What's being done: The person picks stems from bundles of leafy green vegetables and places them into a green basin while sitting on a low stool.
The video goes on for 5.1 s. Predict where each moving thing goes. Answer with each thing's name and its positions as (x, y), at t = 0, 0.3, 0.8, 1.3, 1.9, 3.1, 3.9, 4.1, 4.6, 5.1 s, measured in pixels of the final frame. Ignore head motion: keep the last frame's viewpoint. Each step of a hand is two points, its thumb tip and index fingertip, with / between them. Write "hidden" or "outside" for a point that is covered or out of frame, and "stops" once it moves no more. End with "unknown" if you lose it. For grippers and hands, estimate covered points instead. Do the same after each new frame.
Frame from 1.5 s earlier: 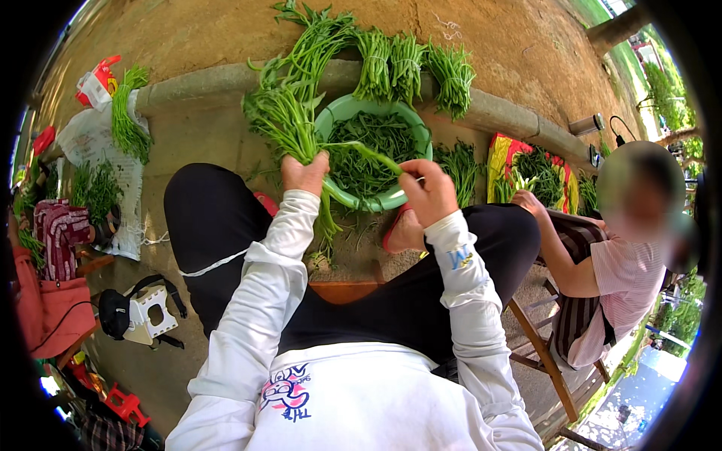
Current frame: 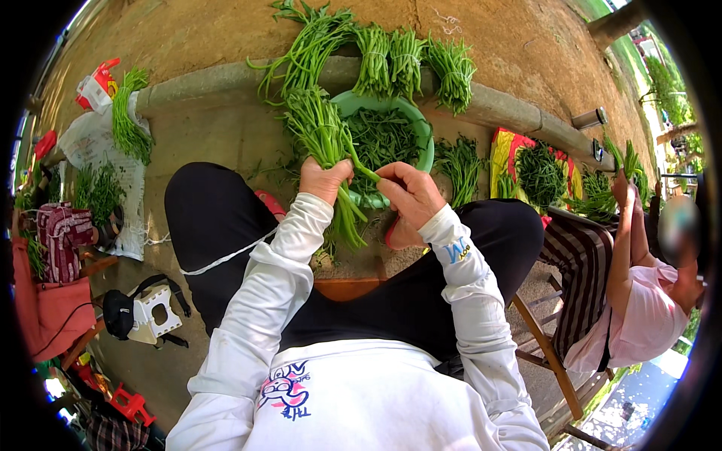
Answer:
bunch of leafy green vegetables: (323, 144) (294, 136) (298, 126) (310, 127) (331, 128) (322, 125) (299, 129) (299, 124) (322, 127) (307, 144)
bare green vegetable stems: (370, 174) (409, 156) (406, 183) (388, 204) (394, 216) (410, 218) (420, 207) (410, 215) (415, 216) (438, 201)
left hand: (351, 161)/(349, 156) (325, 148)/(321, 149) (334, 139)/(330, 128) (348, 153)/(343, 143) (349, 165)/(349, 159) (349, 157)/(347, 148) (329, 141)/(325, 131) (334, 143)/(330, 129) (341, 158)/(343, 149) (329, 150)/(330, 141)
right hand: (382, 184)/(377, 178) (420, 158)/(408, 152) (413, 165)/(395, 152) (391, 172)/(372, 161) (375, 183)/(369, 185) (393, 175)/(375, 180) (408, 162)/(389, 165) (392, 174)/(376, 178) (392, 175)/(375, 182) (450, 147)/(441, 139)

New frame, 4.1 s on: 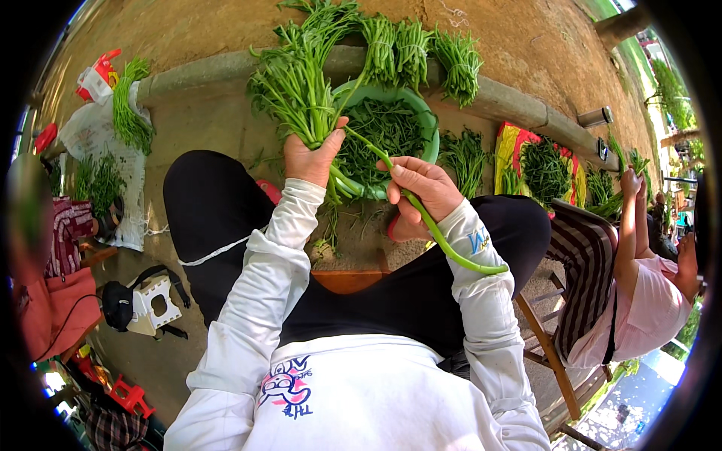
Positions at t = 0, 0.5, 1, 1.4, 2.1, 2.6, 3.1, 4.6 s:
bunch of leafy green vegetables: (305, 110) (328, 114) (312, 132) (322, 132) (346, 148) (296, 139) (326, 133) (340, 122)
bare green vegetable stems: (417, 206) (423, 207) (445, 193) (439, 176) (399, 158) (436, 154) (435, 154) (418, 154)
left hand: (340, 131)/(336, 116) (347, 146)/(349, 138) (335, 138)/(336, 129) (334, 133)/(341, 130) (349, 138)/(364, 138) (309, 129)/(312, 124) (345, 144)/(344, 135) (372, 157)/(370, 148)
right hand: (399, 163)/(383, 167) (400, 165)/(382, 171) (459, 138)/(450, 130) (464, 130)/(448, 117) (375, 168)/(378, 169) (418, 140)/(410, 139) (412, 149)/(410, 141) (385, 161)/(385, 159)

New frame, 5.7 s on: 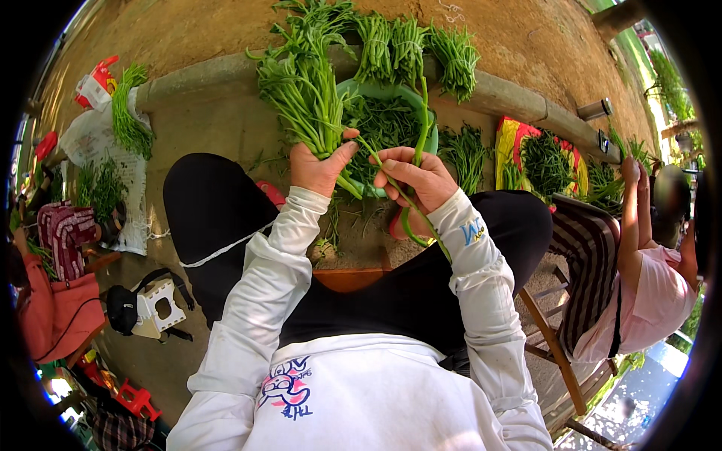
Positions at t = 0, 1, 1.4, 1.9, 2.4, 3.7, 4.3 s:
bunch of leafy green vegetables: (312, 113) (314, 110) (323, 112) (304, 132) (341, 142) (338, 149) (319, 135)
bare green vegetable stems: (417, 156) (425, 158) (423, 159) (440, 157) (459, 145) (393, 149) (429, 147)
left hand: (353, 144)/(350, 132) (343, 137)/(346, 123) (347, 142)/(348, 140) (331, 135)/(328, 126) (362, 158)/(361, 144) (351, 143)/(354, 142) (344, 134)/(345, 127)
right hand: (389, 161)/(378, 161) (399, 162)/(382, 163) (397, 160)/(384, 159) (424, 136)/(414, 124) (445, 123)/(451, 117) (371, 172)/(379, 164) (414, 137)/(409, 133)

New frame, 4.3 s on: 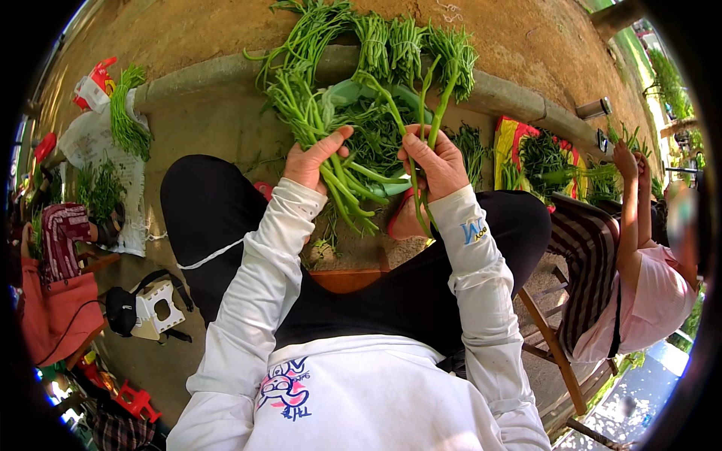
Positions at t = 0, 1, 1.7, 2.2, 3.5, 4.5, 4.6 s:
bunch of leafy green vegetables: (316, 135) (321, 141) (336, 123) (305, 108) (288, 122) (317, 106) (317, 107)
bare green vegetable stems: (426, 147) (430, 138) (408, 141) (442, 152) (439, 154) (426, 153) (427, 153)
left hand: (340, 134)/(342, 127) (347, 148)/(347, 141) (367, 140)/(362, 141) (339, 114)/(328, 106) (316, 115)/(307, 113) (344, 138)/(340, 130) (343, 137)/(340, 130)
right hand: (411, 137)/(406, 133) (411, 131)/(411, 130) (384, 159)/(387, 155) (426, 143)/(416, 143) (425, 152)/(414, 149) (406, 165)/(399, 163) (405, 165)/(399, 164)

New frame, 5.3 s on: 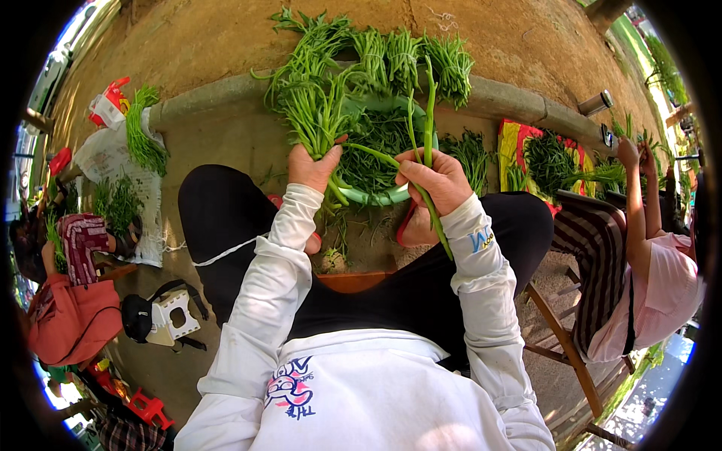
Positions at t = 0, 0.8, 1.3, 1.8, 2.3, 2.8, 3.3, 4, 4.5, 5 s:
bunch of leafy green vegetables: (315, 122) (323, 137) (331, 147) (334, 149) (293, 160) (337, 135) (351, 136) (315, 136) (334, 127) (360, 130)
bare green vegetable stems: (424, 153) (454, 148) (406, 141) (396, 149) (438, 142) (411, 147) (409, 153) (426, 154) (411, 157) (409, 156)
left hand: (339, 145)/(340, 134) (344, 150)/(339, 147) (343, 141)/(346, 142) (343, 149)/(343, 142) (289, 132)/(294, 135) (371, 152)/(361, 143) (377, 161)/(375, 153) (346, 137)/(340, 130) (367, 151)/(363, 143) (371, 163)/(369, 154)
right hand: (405, 163)/(400, 161) (465, 128)/(457, 118) (384, 161)/(386, 158) (383, 183)/(386, 166) (410, 155)/(411, 147) (386, 172)/(390, 155) (384, 169)/(391, 157) (411, 149)/(401, 142) (394, 153)/(385, 153) (381, 160)/(383, 154)

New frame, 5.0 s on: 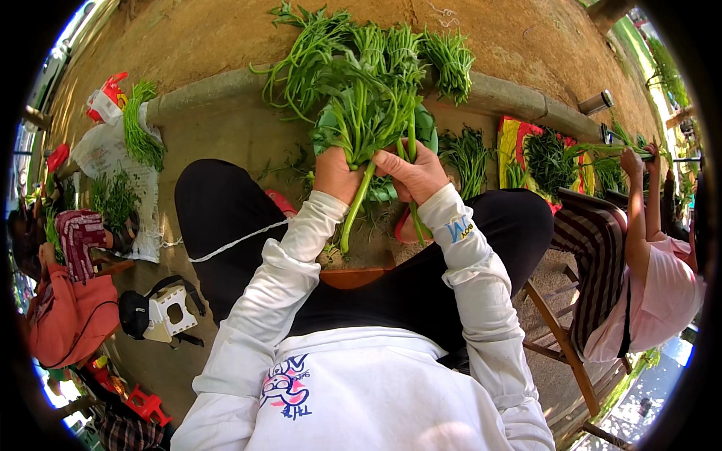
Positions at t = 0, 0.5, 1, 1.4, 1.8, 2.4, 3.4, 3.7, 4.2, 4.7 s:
bunch of leafy green vegetables: (359, 124) (341, 120) (316, 129) (334, 125) (341, 128) (326, 120) (290, 128) (290, 136) (310, 117) (291, 123)
bare green vegetable stems: (408, 151) (406, 152) (411, 153) (404, 155) (402, 156) (398, 150) (420, 152) (424, 153) (411, 160) (416, 158)
left hand: (370, 158)/(368, 149) (358, 147)/(359, 141) (345, 137)/(341, 130) (362, 151)/(357, 143) (353, 150)/(352, 147) (352, 143)/(348, 128) (318, 132)/(309, 131) (315, 125)/(304, 121) (344, 138)/(337, 124) (322, 132)/(318, 126)
right hand: (379, 154)/(382, 149) (384, 162)/(380, 152) (387, 163)/(388, 144) (378, 166)/(379, 156) (374, 168)/(379, 166) (377, 180)/(388, 168) (401, 153)/(401, 155) (405, 150)/(399, 155) (395, 163)/(385, 168) (393, 169)/(392, 166)

